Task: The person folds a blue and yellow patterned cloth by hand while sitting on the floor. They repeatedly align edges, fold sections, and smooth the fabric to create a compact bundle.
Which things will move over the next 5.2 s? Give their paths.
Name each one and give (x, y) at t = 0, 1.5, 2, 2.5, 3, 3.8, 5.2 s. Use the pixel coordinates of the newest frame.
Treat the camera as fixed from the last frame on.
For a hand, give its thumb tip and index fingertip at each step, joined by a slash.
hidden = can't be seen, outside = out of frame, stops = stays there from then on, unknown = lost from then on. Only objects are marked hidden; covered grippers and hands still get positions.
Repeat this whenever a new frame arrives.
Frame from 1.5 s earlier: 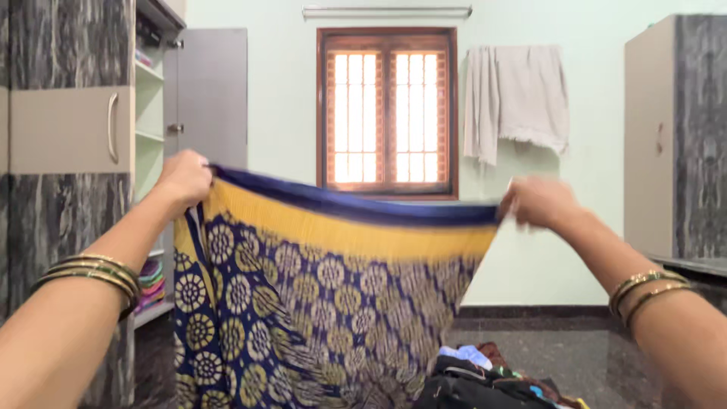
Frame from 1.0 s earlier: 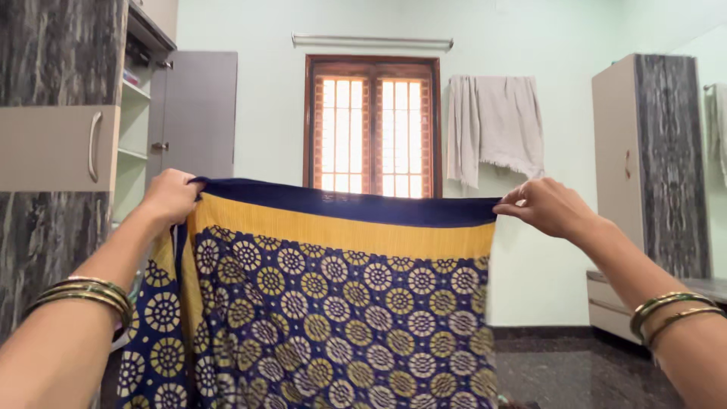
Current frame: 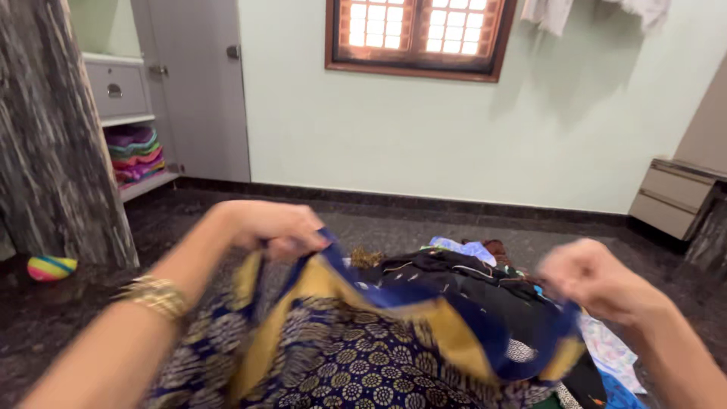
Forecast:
blue and yellow patterned cloth: (363, 347) (343, 355) (323, 360) (313, 367) outside (316, 286) (340, 382)
left hand: (315, 242)/(298, 243) (342, 395)/(341, 390) outside/(330, 400) outside outside (11, 324)/(10, 326) (185, 272)/(177, 273)
right hand: (554, 284)/(546, 275) (349, 394)/(364, 379) (340, 405)/(347, 385) (348, 365)/(342, 356) (297, 355)/(254, 360) (404, 285)/(418, 270) (387, 347)/(383, 350)

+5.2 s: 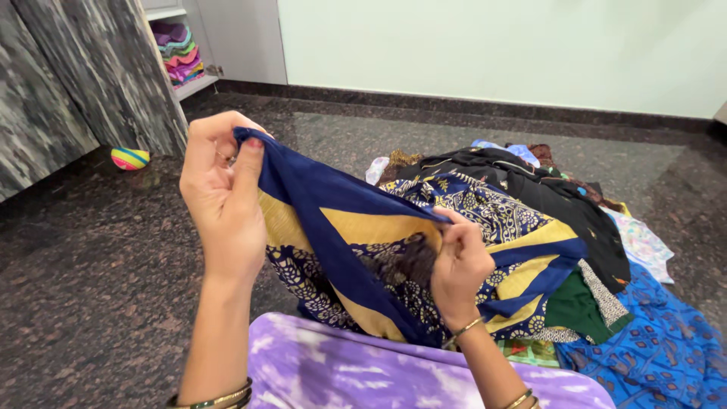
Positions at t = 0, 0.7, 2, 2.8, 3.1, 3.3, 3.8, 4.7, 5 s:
blue and yellow patterned cloth: (403, 250) (419, 260) (451, 291) (440, 294) stops
left hand: (257, 137)/(250, 137) (82, 131)/(75, 127) (222, 258)/(217, 262) (206, 266)/(201, 266) (203, 268)/(198, 268) (202, 266)/(196, 267) (199, 266)/(193, 265) (195, 262)/(189, 261) (195, 263)/(187, 262)
right hand: (443, 229)/(440, 231) (421, 350)/(425, 328) (416, 343)/(416, 330) (433, 335)/(425, 326) (408, 358)/(407, 345) (393, 371)/(398, 353) (423, 344)/(426, 338) (409, 362)/(413, 350) (405, 360)/(410, 352)

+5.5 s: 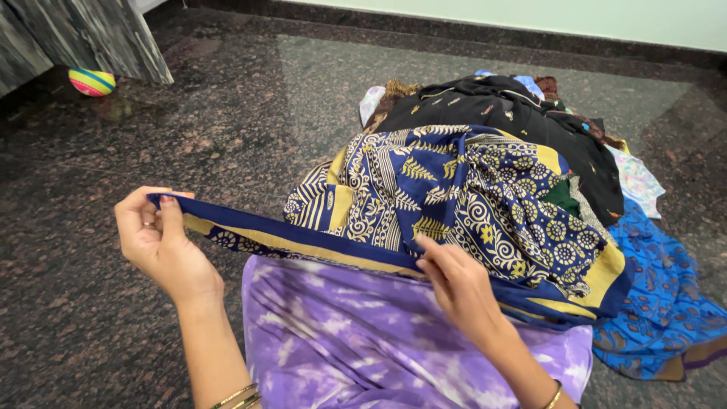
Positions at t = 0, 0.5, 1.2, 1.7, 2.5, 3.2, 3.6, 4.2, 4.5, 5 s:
blue and yellow patterned cloth: (437, 227) (431, 237) (423, 242) (428, 218) (420, 223) (404, 214) (404, 233) (398, 229) stops
left hand: (167, 195)/(158, 192) (185, 189)/(184, 188) (212, 182)/(224, 190) (197, 187)/(219, 191) (198, 196)/(214, 196) (183, 206)/(202, 211) (173, 218)/(193, 227) (165, 216)/(186, 227) (174, 211)/(195, 223) (165, 213)/(185, 225)
right hand: (421, 267)/(422, 251) (400, 261)/(400, 268) (419, 346)/(430, 332) (656, 227)/(666, 201) (391, 319)/(387, 283) (522, 282)/(507, 262) (410, 326)/(416, 306) (383, 293)/(382, 284) (414, 243)/(409, 237) (375, 308)/(377, 295)

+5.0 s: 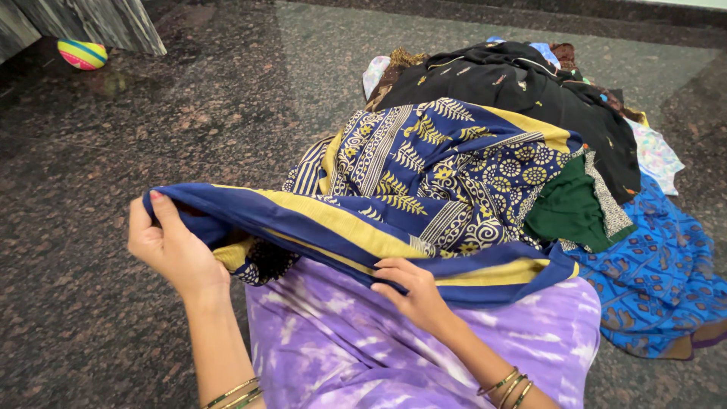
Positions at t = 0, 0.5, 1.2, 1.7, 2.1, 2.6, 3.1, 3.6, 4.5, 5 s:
left hand: (156, 192)/(178, 205) (154, 192)/(177, 203) (146, 194)/(169, 209) (144, 194)/(168, 207) (145, 194)/(168, 205) (146, 195)/(169, 207) (138, 197)/(163, 209) stops
right hand: (377, 287)/(379, 274) (366, 293)/(371, 278) (372, 287)/(381, 269) (384, 272)/(386, 265) (400, 250)/(402, 247) (399, 245)/(397, 235) (386, 265)/(385, 256) (377, 278)/(380, 271) (378, 276)/(382, 270) (386, 265)/(394, 263)

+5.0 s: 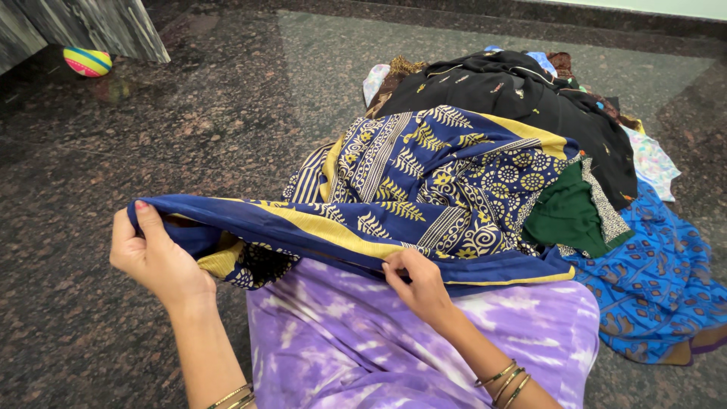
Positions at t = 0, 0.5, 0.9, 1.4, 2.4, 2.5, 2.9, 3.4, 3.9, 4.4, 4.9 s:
blue and yellow patterned cloth: (400, 206) (399, 206) (397, 203) (384, 198) (403, 216) (400, 224) (375, 195) (377, 218) (378, 202) (387, 200) (400, 207)
left hand: (140, 202)/(164, 212) (137, 201)/(161, 212) (133, 205)/(154, 221) (173, 194)/(188, 198) (285, 207)/(292, 210) (196, 187)/(208, 188) (131, 180)/(152, 186) (209, 184)/(226, 186) (216, 173)/(231, 175) (296, 189)/(297, 190) (290, 181)/(292, 188)
right hand: (386, 268)/(393, 266) (374, 280)/(376, 270) (387, 270)/(393, 266) (481, 195)/(481, 199) (396, 332)/(396, 312) (422, 357)/(417, 332) (564, 161)/(580, 150) (494, 281)/(496, 269) (430, 253)/(426, 231) (474, 279)/(464, 258) (397, 267)/(393, 252)

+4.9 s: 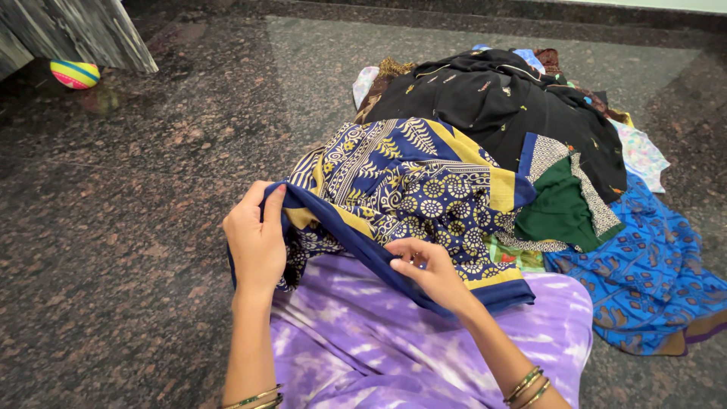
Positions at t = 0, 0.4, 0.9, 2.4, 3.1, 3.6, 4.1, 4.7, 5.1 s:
left hand: (280, 185)/(283, 191) (273, 187)/(277, 193) (260, 187)/(262, 194) (252, 189)/(256, 197) (248, 189)/(254, 197) (252, 189)/(256, 198) (261, 190)/(266, 197) (264, 190)/(268, 197) (245, 189)/(251, 197)
right hand: (391, 268)/(387, 252) (414, 252)/(413, 248) (400, 279)/(404, 272) (389, 282)/(397, 266) (375, 283)/(385, 266) (371, 274)/(377, 263) (361, 273)/(371, 259) (366, 266)/(374, 255) (389, 260)/(391, 252)

